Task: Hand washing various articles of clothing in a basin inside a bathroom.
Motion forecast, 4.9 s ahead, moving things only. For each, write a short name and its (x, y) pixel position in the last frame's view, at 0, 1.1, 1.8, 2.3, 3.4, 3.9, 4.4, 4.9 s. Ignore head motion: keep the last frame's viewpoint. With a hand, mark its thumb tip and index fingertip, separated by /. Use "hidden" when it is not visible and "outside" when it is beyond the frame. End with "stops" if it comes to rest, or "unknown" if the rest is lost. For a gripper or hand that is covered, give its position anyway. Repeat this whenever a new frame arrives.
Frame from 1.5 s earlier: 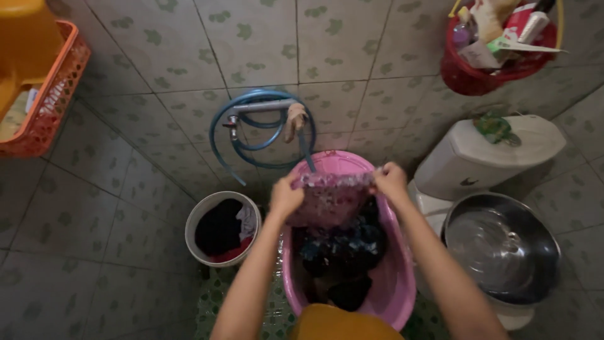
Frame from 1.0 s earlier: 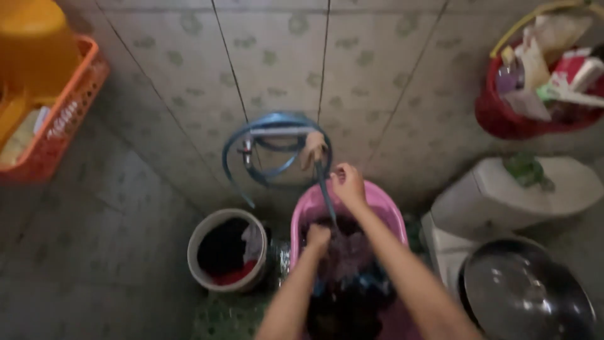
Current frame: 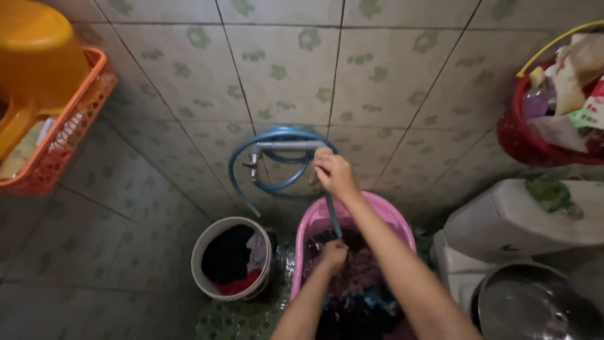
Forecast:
purple floral garment: (357, 272) (339, 266) (356, 268) (341, 263) (339, 265) (344, 264) (351, 264) (353, 270)
left hand: (348, 246)/(349, 246) (356, 253)/(358, 253) (348, 253)/(354, 255) (333, 252)/(348, 253) (325, 278)/(332, 262) (320, 251)/(339, 252) (319, 246)/(334, 244) (329, 269)/(338, 263)
right hand: (317, 169)/(315, 163) (345, 275)/(358, 243) (340, 260)/(343, 260) (344, 255)/(347, 255) (341, 258)/(339, 248) (356, 250)/(343, 248) (376, 248)/(362, 248) (379, 249)/(363, 249)

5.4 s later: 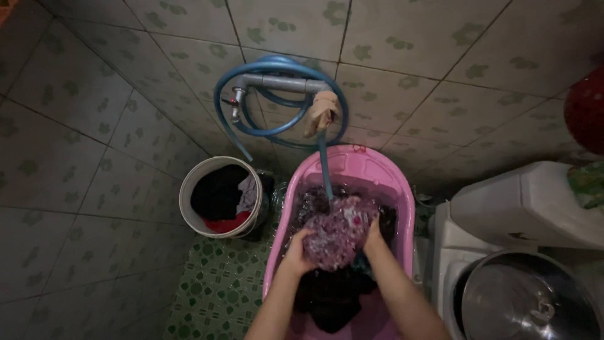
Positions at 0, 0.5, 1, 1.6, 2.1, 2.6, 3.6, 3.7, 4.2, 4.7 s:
purple floral garment: (338, 232) (355, 213) (340, 221) (327, 225) (358, 216) (339, 233) (358, 220) (366, 225) (371, 206) (359, 204)
left hand: (311, 229)/(326, 227) (325, 210)/(335, 218) (323, 211)/(323, 205) (304, 219)/(303, 219) (328, 193)/(347, 196) (315, 216)/(329, 217) (337, 210)/(338, 201) (349, 219)/(343, 206) (380, 235)/(379, 210) (374, 264)/(380, 244)
right hand: (366, 199)/(352, 199) (369, 191)/(363, 189) (362, 194)/(351, 194) (342, 192)/(334, 193) (384, 193)/(369, 193) (359, 201)/(339, 198) (381, 200)/(371, 200) (391, 207)/(379, 202) (384, 191)/(361, 190) (371, 185)/(342, 193)

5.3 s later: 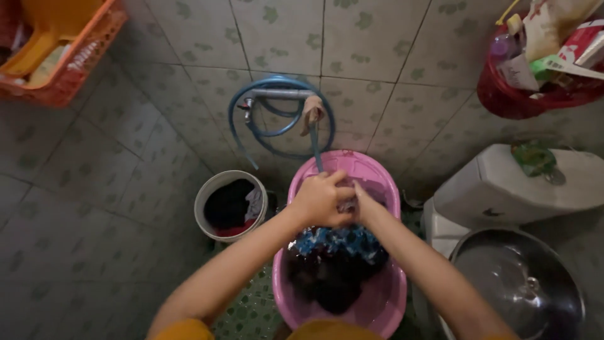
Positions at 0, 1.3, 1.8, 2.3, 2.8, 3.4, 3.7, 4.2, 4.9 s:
purple floral garment: (348, 196) (253, 185) (235, 204) (241, 205) stops
maroon garment: hidden (322, 208) (322, 208) (322, 208) (322, 208) (328, 226) (336, 226) (341, 204) (355, 188)
blue patterned garment: (336, 242) (336, 242) (336, 242) (336, 242) (328, 227) (353, 238) stops
left hand: (350, 215)/(352, 197) (229, 161)/(232, 151) (222, 177)/(227, 168) (238, 202)/(239, 193) (307, 230)/(309, 219) (330, 245)/(331, 236) (341, 231)/(343, 219) (342, 188)/(346, 170) (299, 200)/(283, 192)
right hand: (346, 177)/(328, 185) (241, 184)/(246, 178) (235, 225)/(241, 199) (278, 232)/(276, 227) (341, 237)/(338, 234) (357, 266)/(354, 265) (347, 255)/(353, 244) (363, 218)/(361, 206) (411, 166)/(413, 151)

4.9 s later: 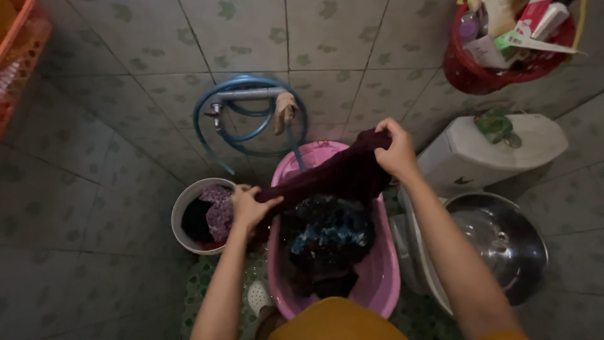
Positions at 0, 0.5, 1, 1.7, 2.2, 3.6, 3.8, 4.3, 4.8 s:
maroon garment: (330, 178) (331, 193) (321, 203) (312, 198) (314, 210) (317, 224) (321, 222) (331, 176) (342, 142)
left hand: (277, 199)/(260, 193) (322, 165)/(324, 164) (327, 192)/(325, 166) (268, 184)/(271, 182) (304, 224)/(299, 214) (310, 238)/(315, 230) (313, 230)/(307, 218) (304, 164)/(303, 156) (368, 129)/(345, 72)
right hand: (380, 148)/(379, 133) (371, 166)/(373, 150) (341, 217)/(332, 213) (351, 165)/(358, 154) (325, 214)/(328, 204) (324, 235)/(322, 224) (334, 224)/(335, 211) (374, 143)/(370, 141) (354, 81)/(365, 77)

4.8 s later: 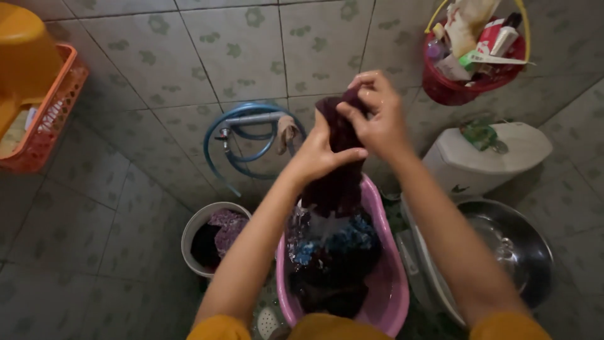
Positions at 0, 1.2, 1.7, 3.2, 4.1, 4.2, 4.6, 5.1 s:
maroon garment: (338, 161) (325, 194) (323, 203) (337, 193) (323, 200) (309, 200) (231, 224) (201, 233)
left hand: (359, 147)/(335, 100) (290, 207)/(303, 226) (294, 209)/(316, 221) (340, 212)/(348, 204) (328, 220)/(341, 207) (312, 215)/(323, 202) (229, 220)/(230, 212) (210, 225)/(199, 223)
right hand: (343, 107)/(352, 103) (355, 173)/(351, 170) (338, 181)/(332, 176) (359, 205)/(363, 203) (342, 185)/(329, 189) (329, 195)/(319, 203) (271, 222)/(267, 225) (247, 233)/(245, 229)

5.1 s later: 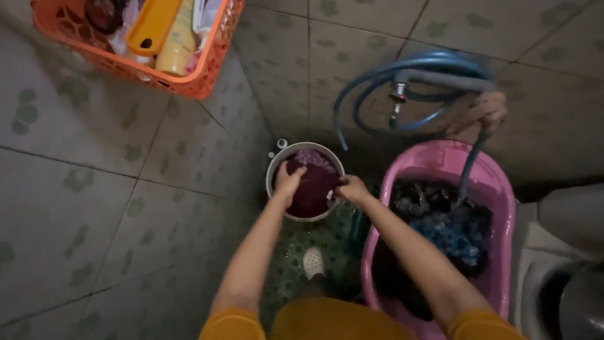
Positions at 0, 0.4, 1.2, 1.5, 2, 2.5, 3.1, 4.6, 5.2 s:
maroon garment: (311, 189) (319, 197) (315, 206) stops
blue patterned garment: (449, 236) (449, 236) (449, 236) (449, 236) (449, 236) (449, 236) (449, 236) (421, 259) (450, 233)
cloth-wrapped tap handle: (485, 111) (485, 111) (485, 111) (485, 111) (493, 117) (488, 116) (474, 123) (419, 134) (419, 134)
left hand: (304, 169)/(290, 159) (312, 188)/(301, 179) (424, 219)/(421, 213) (445, 177)/(440, 151) (454, 179)/(451, 146) (453, 189)/(447, 157) (448, 208)/(441, 178) (390, 286)/(384, 266) (406, 228)/(407, 204)
right hand: (336, 190)/(332, 182) (337, 187)/(334, 186) (438, 214)/(436, 209) (499, 166)/(506, 148) (490, 128)/(490, 120) (491, 128)/(492, 122) (489, 133)/(488, 128) (409, 271)/(416, 260) (457, 256)/(463, 253)

